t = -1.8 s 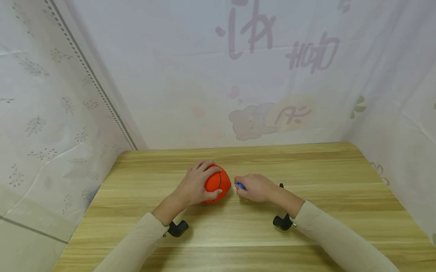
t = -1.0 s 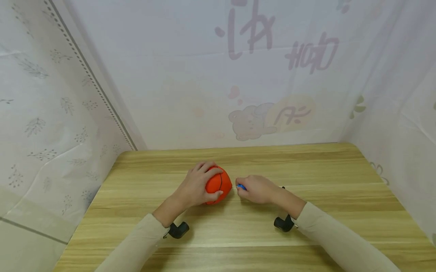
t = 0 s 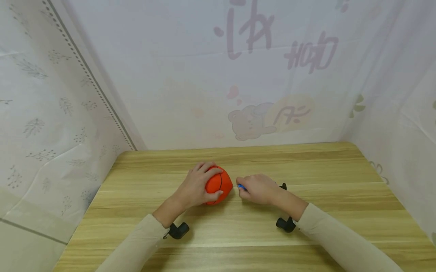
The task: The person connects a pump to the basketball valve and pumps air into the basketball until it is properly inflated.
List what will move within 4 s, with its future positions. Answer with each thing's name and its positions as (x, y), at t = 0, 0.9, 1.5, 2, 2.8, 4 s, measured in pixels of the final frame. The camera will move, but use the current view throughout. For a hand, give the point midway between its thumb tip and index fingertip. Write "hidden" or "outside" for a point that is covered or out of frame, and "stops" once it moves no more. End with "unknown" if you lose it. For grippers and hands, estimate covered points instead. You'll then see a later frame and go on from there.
blue hand pump with black handle: (260, 187) (285, 183) (301, 179) (285, 183) (279, 185) (280, 185)

